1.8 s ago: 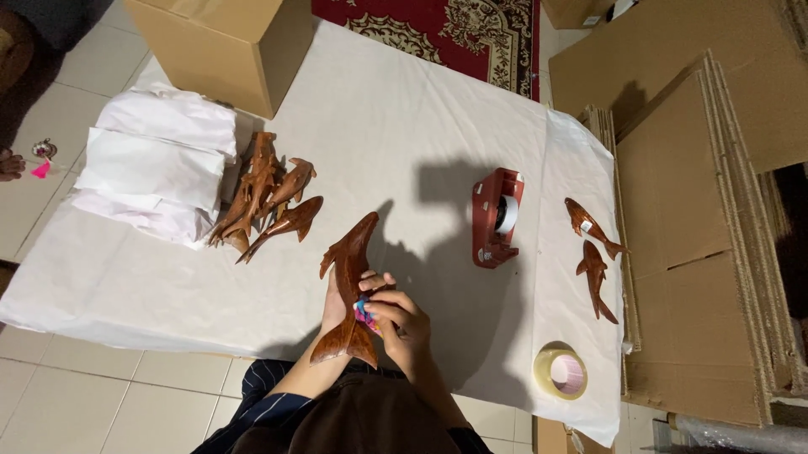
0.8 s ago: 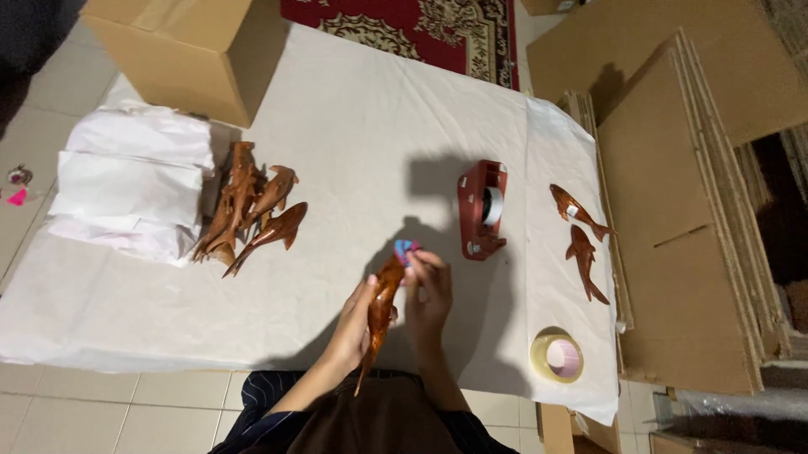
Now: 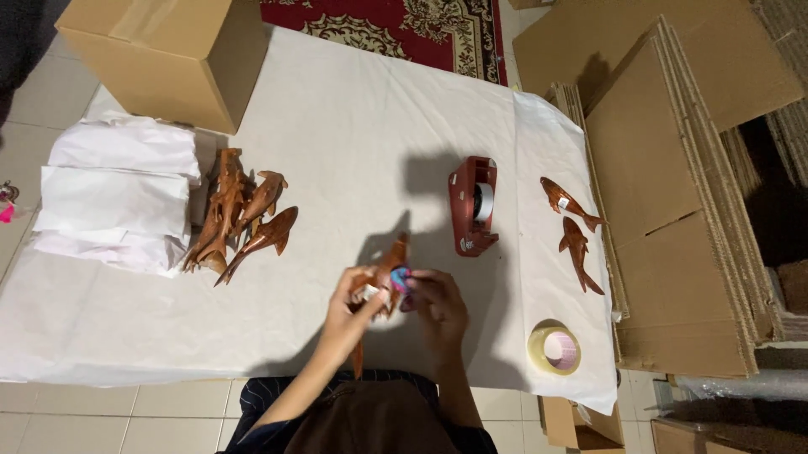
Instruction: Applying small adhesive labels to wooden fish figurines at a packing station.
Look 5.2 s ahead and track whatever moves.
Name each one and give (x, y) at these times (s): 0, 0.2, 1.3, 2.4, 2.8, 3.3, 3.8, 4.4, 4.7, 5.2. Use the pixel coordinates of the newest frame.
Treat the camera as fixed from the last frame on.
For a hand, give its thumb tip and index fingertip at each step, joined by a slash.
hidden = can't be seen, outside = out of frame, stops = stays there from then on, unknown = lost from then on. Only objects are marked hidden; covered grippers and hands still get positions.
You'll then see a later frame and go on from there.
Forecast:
large wooden whale figurine: (383, 288) (390, 303) (364, 270) (349, 277) (331, 269) (285, 256) (308, 267) (370, 283) (357, 247) (330, 247)
small multicolored cloth: (400, 279) (422, 265) (410, 282) (381, 291) (355, 312) (375, 318) (356, 342) (372, 253) (366, 256) (375, 298)
left hand: (381, 290)/(372, 269) (397, 315)/(389, 288) (371, 285)/(352, 254) (344, 276)/(330, 269) (328, 269)/(317, 262) (281, 260)/(266, 256) (312, 267)/(289, 259) (366, 271)/(371, 259) (337, 244)/(351, 235) (323, 245)/(314, 239)
right hand: (418, 292)/(413, 276) (436, 274)/(429, 262) (417, 291)/(412, 279) (389, 300)/(377, 293) (352, 324)/(346, 294) (383, 303)/(378, 297) (356, 317)/(355, 327) (380, 278)/(371, 250) (364, 301)/(350, 271) (392, 304)/(377, 296)

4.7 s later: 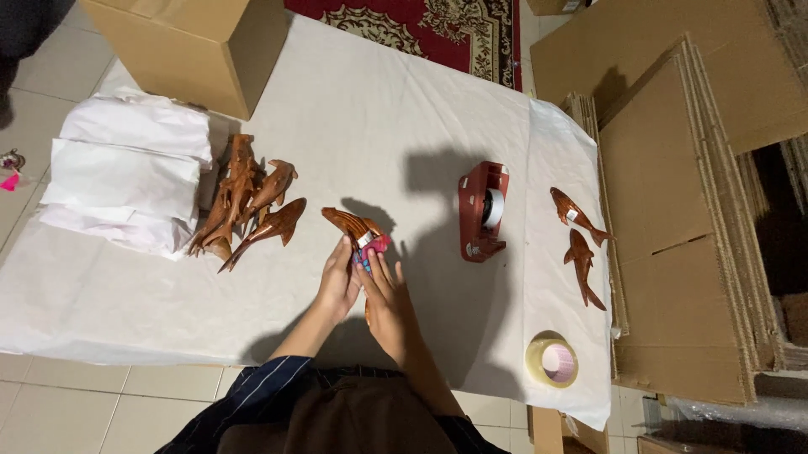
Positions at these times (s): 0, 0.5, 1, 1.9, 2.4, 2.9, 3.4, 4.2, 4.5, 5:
large wooden whale figurine: (365, 242) (334, 241) (373, 264) (249, 211) (218, 219) (193, 195) (268, 208) (287, 219) (285, 210) (287, 220)
small multicolored cloth: (374, 251) (380, 294) (396, 285) (422, 323) (412, 329) (421, 331) (421, 332) (419, 330) (421, 332) (450, 302)
left hand: (346, 238)/(360, 229) (330, 236)/(322, 231) (378, 256)/(359, 240) (291, 209)/(274, 179) (235, 233)/(194, 200) (190, 197)/(177, 181) (241, 199)/(243, 181) (321, 253)/(306, 202) (305, 231)/(293, 195) (276, 267)/(253, 226)
right hand: (369, 297)/(357, 265) (397, 302)/(382, 293) (393, 292)/(394, 269) (425, 315)/(423, 322) (411, 324)/(416, 317) (424, 328)/(427, 323) (424, 328)/(426, 326) (422, 326)/(426, 320) (425, 326)/(427, 319) (454, 293)/(450, 285)

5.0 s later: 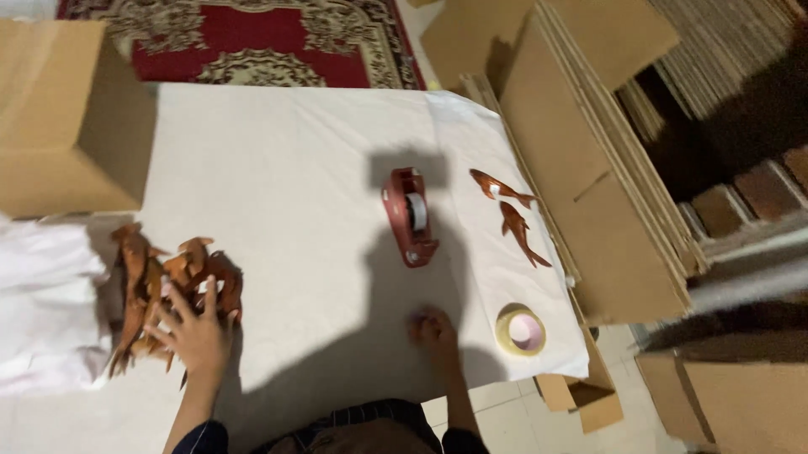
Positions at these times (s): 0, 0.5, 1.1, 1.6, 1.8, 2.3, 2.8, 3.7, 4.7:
large wooden whale figurine: (211, 293) (191, 333) (248, 248) stops
small multicolored cloth: (423, 328) (446, 294) (472, 254) (339, 368) (378, 345) (383, 284) (361, 275) (366, 276) (387, 306)
wooden shark figurine: (518, 228) (486, 207) (478, 187) (327, 296) (337, 301) (347, 297) (344, 306) (351, 307) (354, 324)
left hand: (239, 313)/(209, 276) (204, 360)/(174, 323) (222, 352)/(206, 333) (334, 322)/(334, 308) (334, 319)/(347, 309) (334, 315)/(347, 308) (333, 316)/(340, 311) (339, 327)/(343, 313) (331, 342)/(336, 327)
right hand: (425, 318)/(421, 311) (495, 230)/(521, 222) (471, 232)/(465, 239) (328, 365)/(328, 354) (376, 325)/(373, 333) (381, 295)/(384, 277) (364, 276)/(363, 260) (372, 280)/(362, 275) (396, 297)/(396, 296)

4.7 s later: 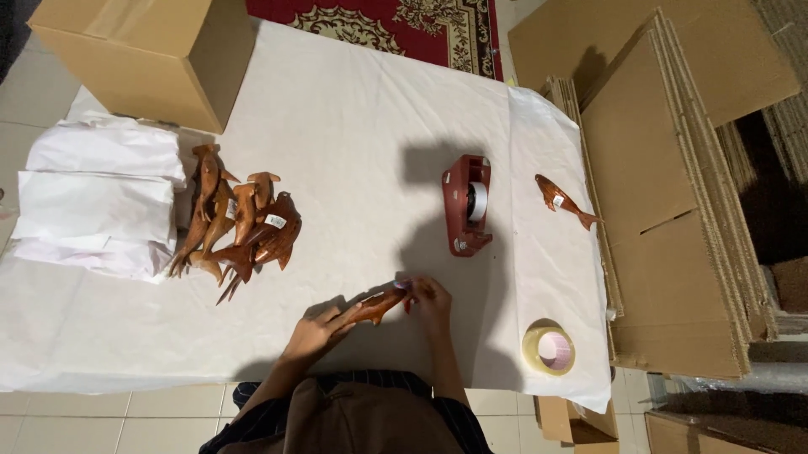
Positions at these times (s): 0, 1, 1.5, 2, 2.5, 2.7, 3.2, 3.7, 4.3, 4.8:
small multicolored cloth: (405, 289) (397, 297) (413, 287) (393, 293) (395, 297) (399, 297) (380, 291) (387, 290) (390, 292) (383, 301)
left hand: (351, 323)/(356, 308) (347, 321)/(361, 311) (346, 322)/(360, 309) (345, 322)/(359, 309) (344, 323)/(357, 312) (342, 321)/(358, 312) (359, 326)/(356, 303) (358, 316)/(351, 312) (361, 313)/(360, 315) (364, 310)/(364, 312)
right hand: (414, 280)/(414, 278) (394, 303)/(395, 287) (416, 290)/(419, 277) (389, 311)/(395, 293) (393, 309)/(396, 297) (396, 309)/(396, 302) (383, 307)/(376, 296) (392, 310)/(384, 297) (387, 314)/(382, 304) (379, 317)/(376, 309)

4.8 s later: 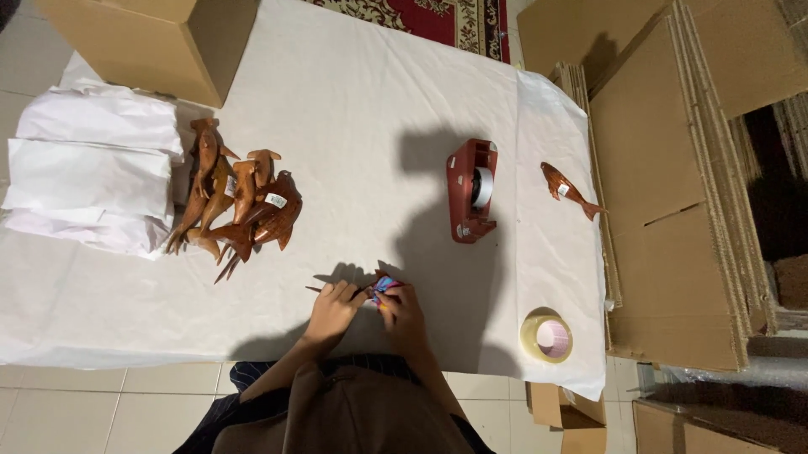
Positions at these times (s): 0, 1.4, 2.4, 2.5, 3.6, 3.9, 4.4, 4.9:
small multicolored cloth: (384, 288) (402, 280) (400, 279) (392, 284) (402, 273) (394, 291) (370, 303) (366, 277)
wooden shark figurine: (371, 294) (382, 290) (380, 293) (378, 293) (381, 288) (373, 290) (361, 271) (360, 292)
left hand: (365, 296)/(364, 297) (365, 296)/(370, 291) (363, 299)/(370, 295) (363, 299)/(369, 296) (360, 296)/(365, 290) (349, 287)/(357, 271) (366, 309)/(350, 277) (356, 293)/(359, 289)
right hand: (379, 303)/(377, 295) (399, 287)/(398, 284) (397, 296)/(391, 286) (394, 296)/(386, 292) (400, 285)/(402, 278) (388, 292)/(393, 286) (370, 305)/(373, 297) (362, 303)/(356, 288)

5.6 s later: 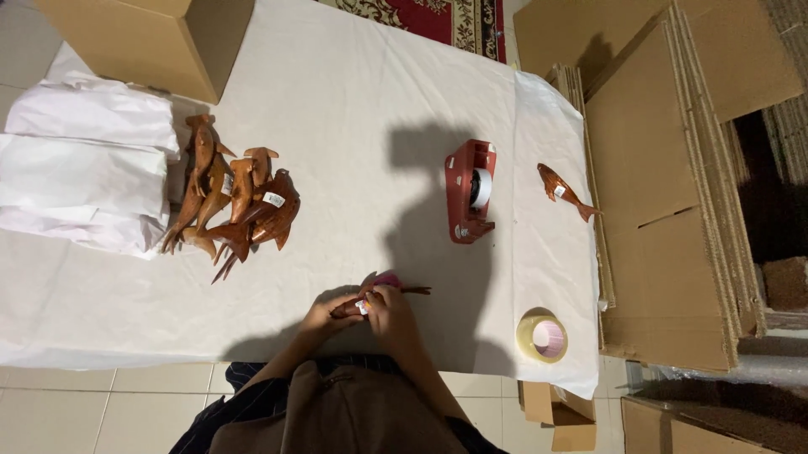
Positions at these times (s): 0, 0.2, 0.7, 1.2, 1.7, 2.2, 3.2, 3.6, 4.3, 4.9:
small multicolored cloth: (384, 281) (378, 291) (386, 282) (364, 310) (411, 281) (366, 294) (443, 288) (419, 281) (419, 261) (379, 261)
wooden shark figurine: (361, 305) (356, 305) (370, 308) (358, 311) (369, 301) (358, 302) (371, 298) (367, 288) (365, 282) (360, 279)
left hand: (367, 326)/(366, 304) (365, 326)/(363, 305) (363, 329)/(362, 305) (359, 327)/(364, 302) (361, 323)/(358, 305) (365, 324)/(361, 299) (364, 320)/(361, 302) (362, 288)/(352, 310) (348, 280)/(344, 302) (342, 282)/(340, 300)
right hand: (367, 306)/(366, 295) (362, 310)/(359, 299) (384, 284)/(382, 282) (364, 306)/(353, 301) (419, 273)/(417, 265) (369, 309)/(363, 295) (444, 288)/(441, 281) (422, 280)/(411, 275) (427, 267)/(421, 261) (381, 262)/(381, 262)

